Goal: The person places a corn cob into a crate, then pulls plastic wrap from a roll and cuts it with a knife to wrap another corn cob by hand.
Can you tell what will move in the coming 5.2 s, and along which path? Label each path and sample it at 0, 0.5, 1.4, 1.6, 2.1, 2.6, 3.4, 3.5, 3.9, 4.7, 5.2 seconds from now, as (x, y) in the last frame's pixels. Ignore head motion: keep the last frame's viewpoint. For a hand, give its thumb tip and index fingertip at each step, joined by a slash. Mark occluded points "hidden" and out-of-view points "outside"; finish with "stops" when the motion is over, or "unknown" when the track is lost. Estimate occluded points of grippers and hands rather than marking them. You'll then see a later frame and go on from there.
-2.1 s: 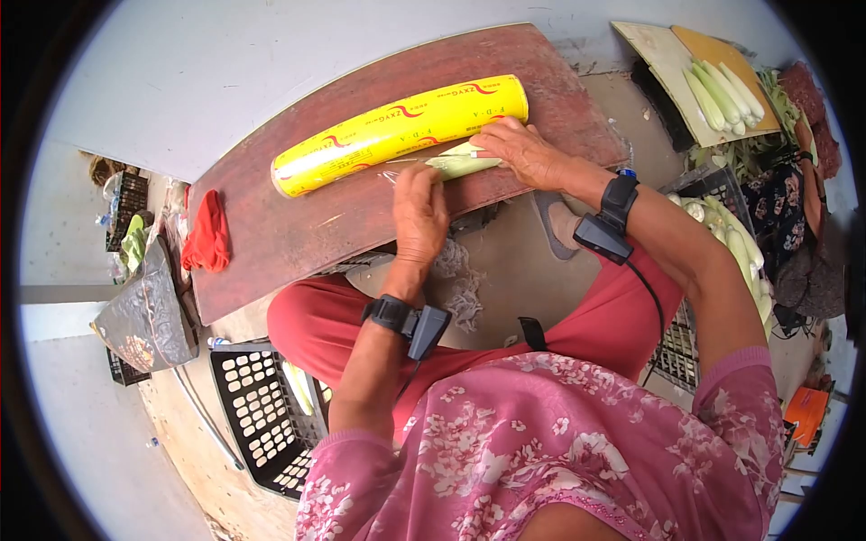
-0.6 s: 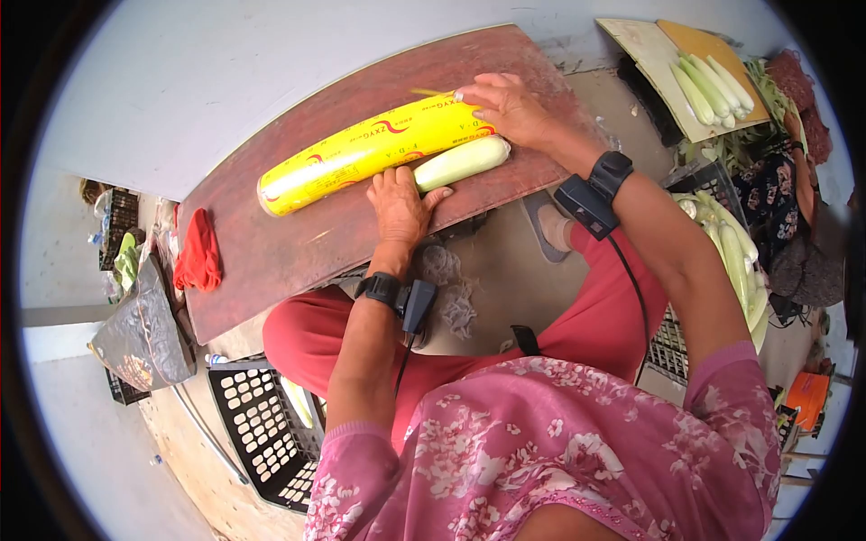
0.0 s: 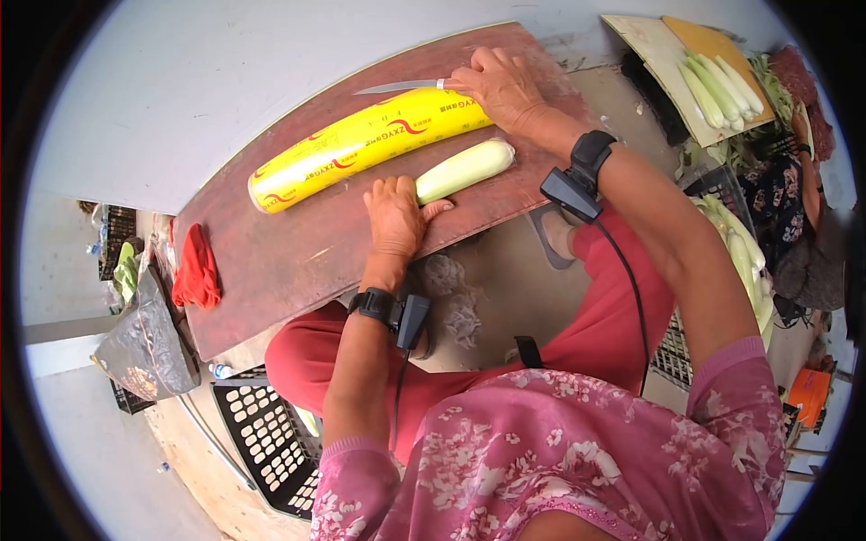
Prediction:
yellow plastic wrap roll: (371, 138) (363, 138) (344, 177) (336, 175) stops
knife with reddish handle: (437, 84) (417, 108) (341, 202) (340, 208) (346, 190) (372, 167) (320, 228) (318, 231) (316, 238) (319, 243) (313, 260)
right hand: (465, 91)/(460, 82) (458, 109)/(458, 99) (421, 161)/(399, 154) (422, 157)/(401, 152) (428, 137)/(405, 135) (443, 122)/(427, 119) (419, 152)/(403, 150) (417, 157)/(401, 156) (408, 168)/(392, 165) (405, 171)/(394, 167) (406, 181)/(395, 175)

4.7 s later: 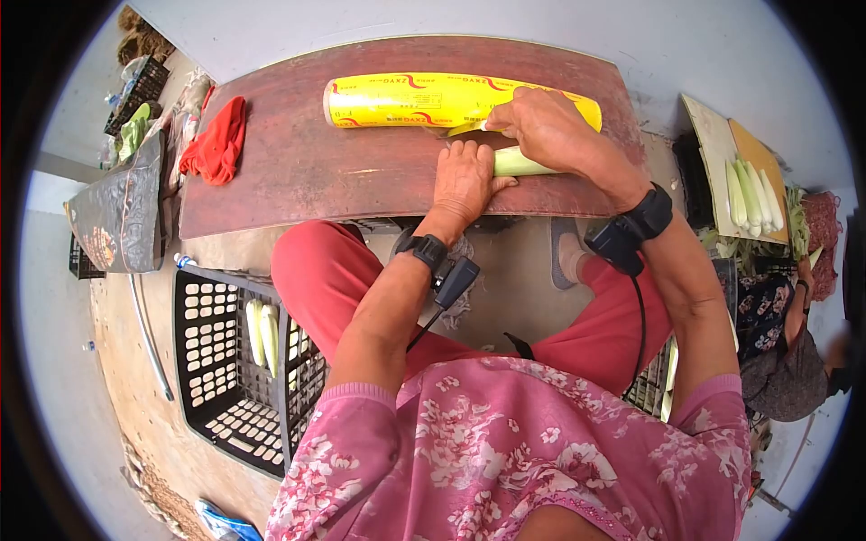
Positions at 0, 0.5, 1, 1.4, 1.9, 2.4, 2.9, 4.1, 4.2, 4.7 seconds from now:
knife with reddish handle: (482, 126) (482, 131) (488, 88) (554, 104) (635, 113) (635, 145) stops
left hand: (511, 182)/(484, 162) (511, 182)/(486, 161) (511, 182)/(485, 163) (512, 184)/(483, 160) (511, 185)/(473, 157) (508, 186)/(471, 153) (504, 190)/(475, 158) (433, 162)/(413, 149) (454, 156)/(442, 139) (480, 170)/(469, 149)
right hand: (507, 130)/(495, 123) (508, 137)/(497, 129) (503, 111)/(520, 103) (551, 121)/(546, 106) (623, 123)/(632, 124) (597, 155)/(597, 141) (560, 185)/(566, 148) stops

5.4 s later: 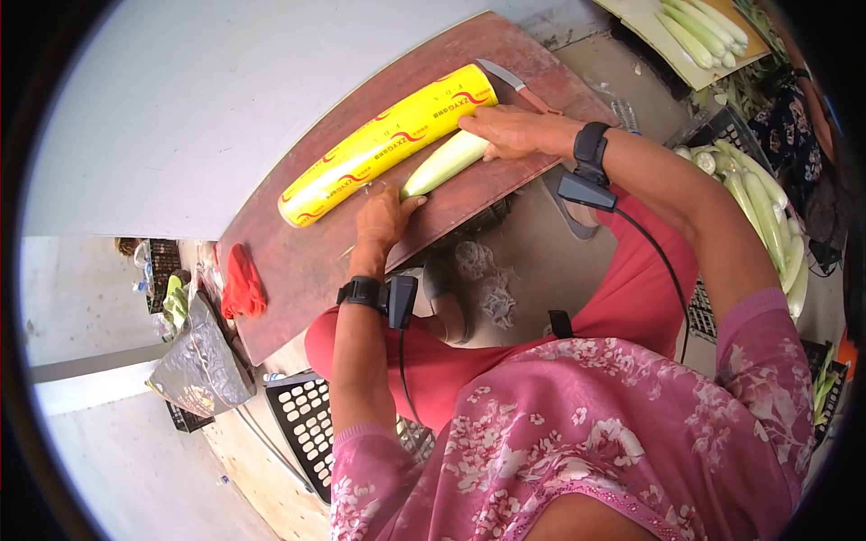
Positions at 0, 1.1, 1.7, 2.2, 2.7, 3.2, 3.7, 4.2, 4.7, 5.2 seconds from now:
knife with reddish handle: (518, 87) (518, 87) (518, 87) (518, 87) (518, 87) (518, 87) (518, 87) (518, 87) (515, 86) (430, 77)
left hand: (422, 198)/(398, 200) (431, 192)/(409, 175) (425, 194)/(406, 183) (423, 202)/(407, 190) (422, 204)/(407, 192) (416, 207)/(396, 202) (435, 187)/(426, 162) (468, 182)/(435, 153) stops
right hand: (490, 158)/(474, 132) (482, 151)/(468, 130) (477, 158)/(478, 140) (501, 160)/(508, 141) (466, 167)/(450, 157) (465, 166)/(450, 160) (460, 164)/(451, 159) (467, 142)/(455, 132) (526, 107)/(535, 94) (456, 78)/(462, 84)

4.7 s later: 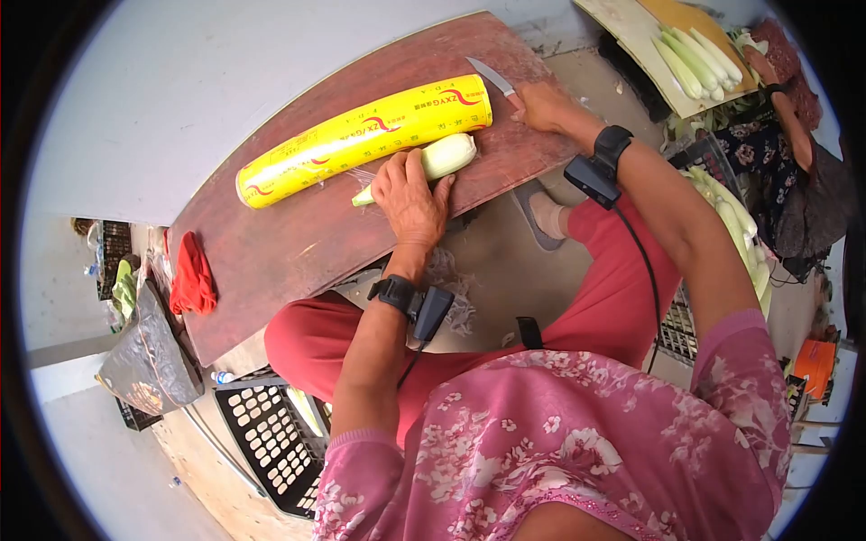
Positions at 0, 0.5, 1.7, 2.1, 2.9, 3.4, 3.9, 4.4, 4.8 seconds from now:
knife with reddish handle: (507, 91) (434, 66) (405, 143) (404, 149) (402, 149) (399, 145) (405, 147) (405, 148) (419, 142)
right hand: (513, 113)/(524, 101) (455, 73)/(458, 80) (422, 140)/(414, 136) (419, 147)/(420, 140) (424, 144)/(413, 144) (420, 144)/(410, 141) (429, 143)/(416, 140) (433, 141)/(420, 141) (439, 139)/(429, 137)

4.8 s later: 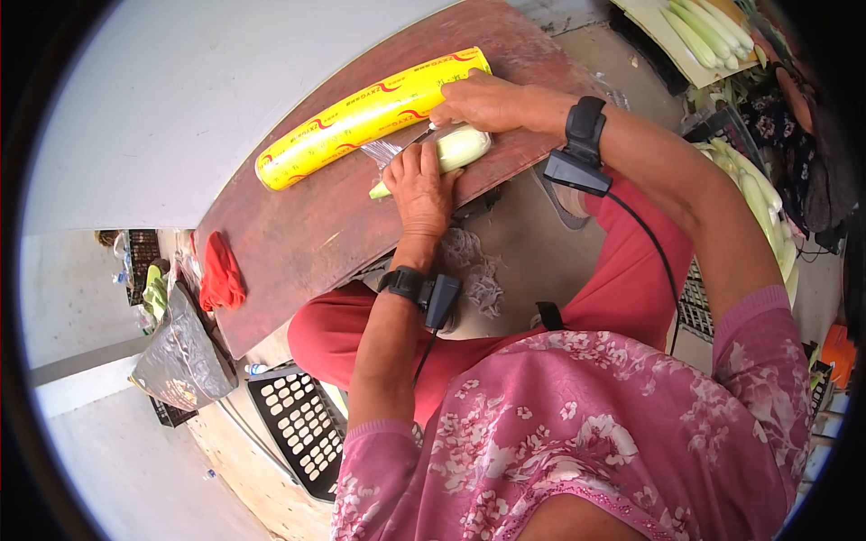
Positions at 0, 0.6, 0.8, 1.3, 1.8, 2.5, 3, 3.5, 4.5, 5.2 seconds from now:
pale green corn cob: (437, 158) (436, 161) (435, 163) (429, 179) (429, 196) (429, 199) (432, 208) (438, 218) (394, 112) (392, 100)
knife with reddish handle: (430, 127) (470, 109) (499, 105) (586, 88) (522, 82) (509, 95) (509, 95) (509, 95) hidden hidden
left hand: (456, 174)/(433, 142) (452, 178)/(432, 148) (450, 180)/(430, 150) (442, 197)/(424, 164) (441, 213)/(422, 178) (443, 215)/(427, 175) (444, 224)/(427, 194) (434, 232)/(427, 202) (400, 156)/(370, 138) (424, 156)/(390, 125)
right hand: (450, 123)/(441, 121) (494, 105)/(482, 107) (527, 102)/(512, 102) (601, 86)/(595, 82) (526, 86)/(541, 90) (453, 219)/(440, 191) (465, 218)/(444, 186) (461, 232)/(461, 209) (438, 21)/(405, 89) (413, 48)/(417, 77)

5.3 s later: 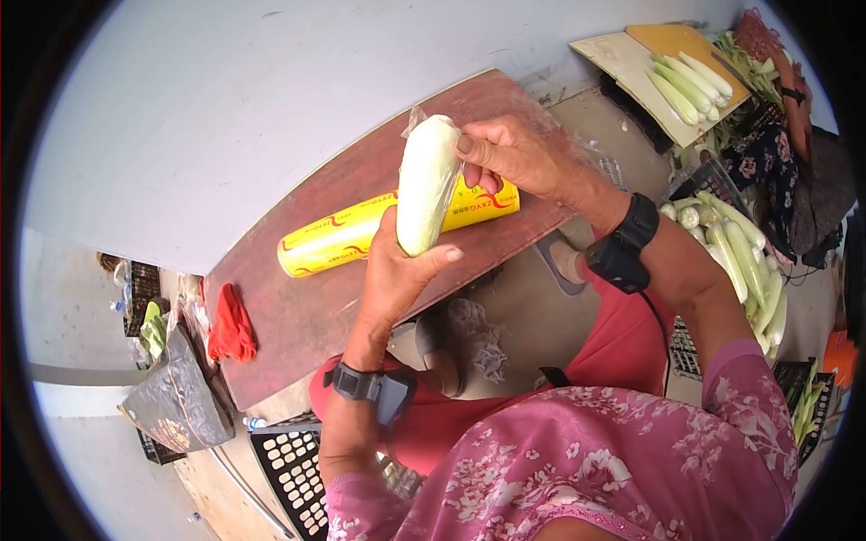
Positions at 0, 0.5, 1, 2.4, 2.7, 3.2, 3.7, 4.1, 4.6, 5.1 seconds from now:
pale green corn cob: (426, 187) (418, 192) (412, 184) (441, 206) (449, 207) (457, 210) (460, 224) (463, 223) (482, 250) (476, 268)
left hand: (451, 242)/(424, 212) (432, 223)/(430, 221) (441, 222)/(426, 217) (453, 238)/(421, 230) (458, 240)/(428, 231) (464, 244)/(434, 233) (465, 259)/(447, 244) (451, 241)/(455, 243) (442, 228)/(470, 235) (467, 217)/(487, 233)
right hand: (454, 142)/(450, 168) (450, 137)/(460, 169) (447, 163)/(445, 136) (447, 147)/(455, 146) (448, 145)/(458, 143) (456, 149)/(453, 126) (453, 153)/(452, 133) (449, 147)/(450, 135) (450, 166)/(451, 158) (438, 194)/(433, 181)

